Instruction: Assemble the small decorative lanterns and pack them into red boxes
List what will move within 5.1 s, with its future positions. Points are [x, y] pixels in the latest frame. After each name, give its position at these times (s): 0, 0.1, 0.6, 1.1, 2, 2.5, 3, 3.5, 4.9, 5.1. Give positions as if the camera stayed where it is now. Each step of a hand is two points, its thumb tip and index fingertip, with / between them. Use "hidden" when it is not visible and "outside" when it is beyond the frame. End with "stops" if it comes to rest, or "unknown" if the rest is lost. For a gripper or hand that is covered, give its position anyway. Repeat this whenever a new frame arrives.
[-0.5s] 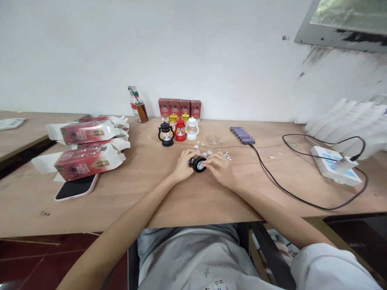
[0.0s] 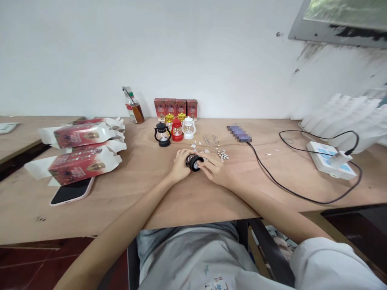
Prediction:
black mini lantern: [194, 162] [193, 160] [195, 161] [196, 164] [195, 162] [193, 155] [193, 158] [190, 152] [177, 146] [176, 145]
small white battery cover: [197, 164] [196, 162] [198, 164] [199, 168] [200, 169] hidden hidden hidden [179, 147] [179, 145]
left hand: [193, 163]/[196, 155] [194, 162]/[195, 154] [199, 164]/[199, 156] [199, 166]/[200, 157] [194, 165]/[198, 153] [192, 161]/[195, 142] [196, 160]/[198, 146] [186, 153]/[194, 145] [176, 152]/[174, 139] [177, 151]/[174, 139]
right hand: [201, 166]/[197, 166] [201, 166]/[194, 163] [203, 163]/[200, 165] [199, 166]/[203, 161] [201, 168]/[196, 164] [204, 166]/[198, 166] [203, 169]/[198, 168] [205, 165]/[198, 161] [197, 147]/[197, 148] [198, 143]/[199, 146]

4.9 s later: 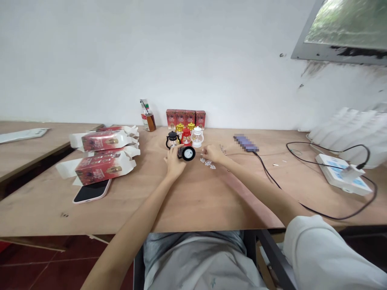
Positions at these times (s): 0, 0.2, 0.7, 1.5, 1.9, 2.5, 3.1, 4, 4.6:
black mini lantern: [186, 153] [186, 153] [191, 157] [192, 159] [194, 161] [194, 160] [195, 161] [196, 157] [192, 154]
small white battery cover: [189, 154] [188, 153] [194, 158] [195, 162] [198, 164] [201, 163] hidden hidden hidden
left hand: [186, 159]/[184, 147] [187, 158]/[185, 146] [187, 162]/[190, 149] [189, 165]/[192, 152] [190, 165]/[194, 153] [190, 164]/[194, 153] [191, 164]/[197, 153] [194, 163]/[196, 150] [195, 158]/[184, 144]
right hand: [205, 155]/[205, 156] [206, 151]/[207, 154] [204, 150]/[205, 148] [204, 161]/[201, 161] [202, 166]/[201, 170] [203, 167]/[202, 170] [204, 167]/[204, 168] [209, 160]/[211, 161] [223, 157]/[219, 155]

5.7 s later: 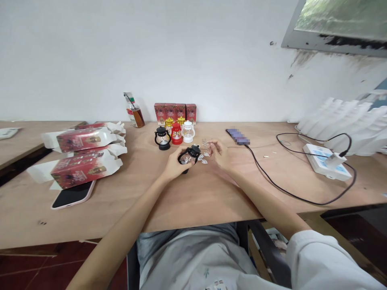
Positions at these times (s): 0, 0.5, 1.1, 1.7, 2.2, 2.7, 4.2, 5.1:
black mini lantern: [189, 157] [189, 157] [189, 158] [189, 157] [190, 158] [191, 161] [195, 163] [197, 162]
thin wire lantern handle: [210, 143] [209, 143] [210, 143] [210, 143] [210, 143] [209, 145] [205, 152] [205, 149]
left hand: [194, 162]/[191, 151] [194, 162]/[191, 151] [194, 163]/[192, 151] [194, 163]/[192, 151] [195, 163]/[193, 151] [196, 166]/[196, 154] [197, 171]/[201, 156] [199, 169]/[200, 149]
right hand: [211, 144]/[208, 144] [212, 143]/[209, 144] [213, 142]/[210, 143] [213, 143]/[209, 143] [213, 143]/[209, 142] [212, 145]/[207, 145] [207, 151]/[201, 153] [208, 146]/[206, 148]

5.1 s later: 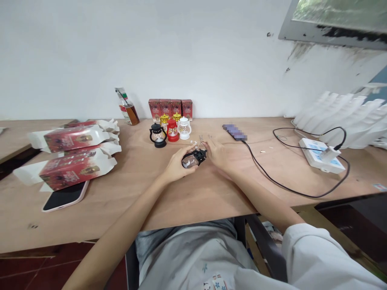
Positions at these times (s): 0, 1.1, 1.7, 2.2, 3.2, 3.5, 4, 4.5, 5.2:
black mini lantern: [193, 159] [186, 152] [179, 150] stops
red lantern box: [71, 168] [71, 168] [71, 168] [71, 168] [71, 168] [69, 168] [115, 169] [152, 178] [150, 193]
left hand: [195, 167]/[196, 145] [191, 158]/[187, 147] [186, 155]/[177, 135] [187, 161]/[177, 146] [176, 164]/[171, 157] [118, 167]/[111, 153] [127, 176]/[137, 159] [165, 183]/[167, 161] [164, 162]/[160, 168]
right hand: [204, 143]/[202, 144] [200, 152]/[197, 151] [205, 147]/[202, 143] [208, 148]/[207, 144] [201, 152]/[197, 145] [198, 156]/[193, 149] [193, 163]/[188, 160] [180, 181]/[177, 177] [184, 173]/[178, 173]

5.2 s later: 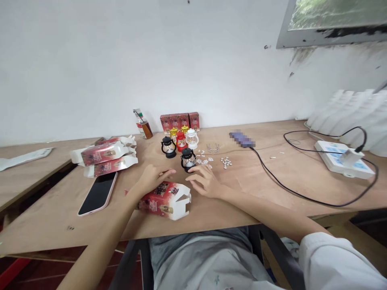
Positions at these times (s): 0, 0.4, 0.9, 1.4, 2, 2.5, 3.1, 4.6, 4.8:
red lantern box: [162, 199] [161, 201] [159, 202] [158, 200] [170, 179] [174, 176] [174, 177] [171, 179] [171, 179]
left hand: [174, 171]/[171, 177] [170, 201]/[174, 187] [174, 204]/[175, 187] [171, 200]/[174, 190] [180, 176]/[182, 171] [185, 175]/[188, 168] [193, 183]/[191, 167] [189, 185]/[190, 177] [189, 186]/[191, 177]
right hand: [193, 181]/[187, 181] [192, 187]/[188, 185] [189, 196]/[188, 195] [180, 203]/[182, 205] [186, 186]/[185, 176] [191, 178]/[195, 171] [195, 170]/[197, 166] [190, 180]/[195, 176] [189, 184]/[194, 176]

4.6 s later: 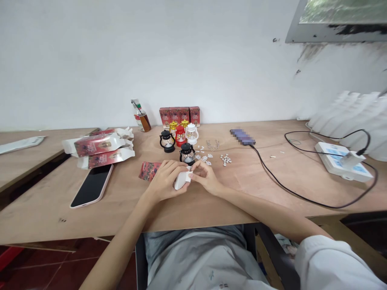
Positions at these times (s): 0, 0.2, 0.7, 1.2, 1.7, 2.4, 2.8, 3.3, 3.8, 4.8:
black mini lantern: [187, 155] [187, 155] [187, 155] [187, 155] [187, 155] [188, 152] [189, 133] [180, 143] [177, 152] [189, 167]
red lantern box: [169, 175] [169, 175] [175, 180] [185, 172] [183, 171] [183, 171] [185, 172] [186, 173] [186, 172] [191, 177]
left hand: [187, 181]/[189, 173] [187, 182]/[190, 174] [192, 196]/[200, 191] [193, 182]/[192, 160] [187, 174]/[172, 162] [186, 177]/[165, 153] [188, 178]/[169, 152] [189, 178]/[168, 153] [189, 177]/[166, 152] [191, 184]/[187, 161]
right hand: [189, 176]/[194, 172] [187, 180]/[193, 172] [201, 168]/[181, 163] [191, 180]/[196, 150] [191, 179]/[196, 157] [188, 160]/[185, 141] [195, 129]/[202, 95] [179, 142]/[187, 115] [176, 159]/[181, 142] [190, 149]/[179, 130]

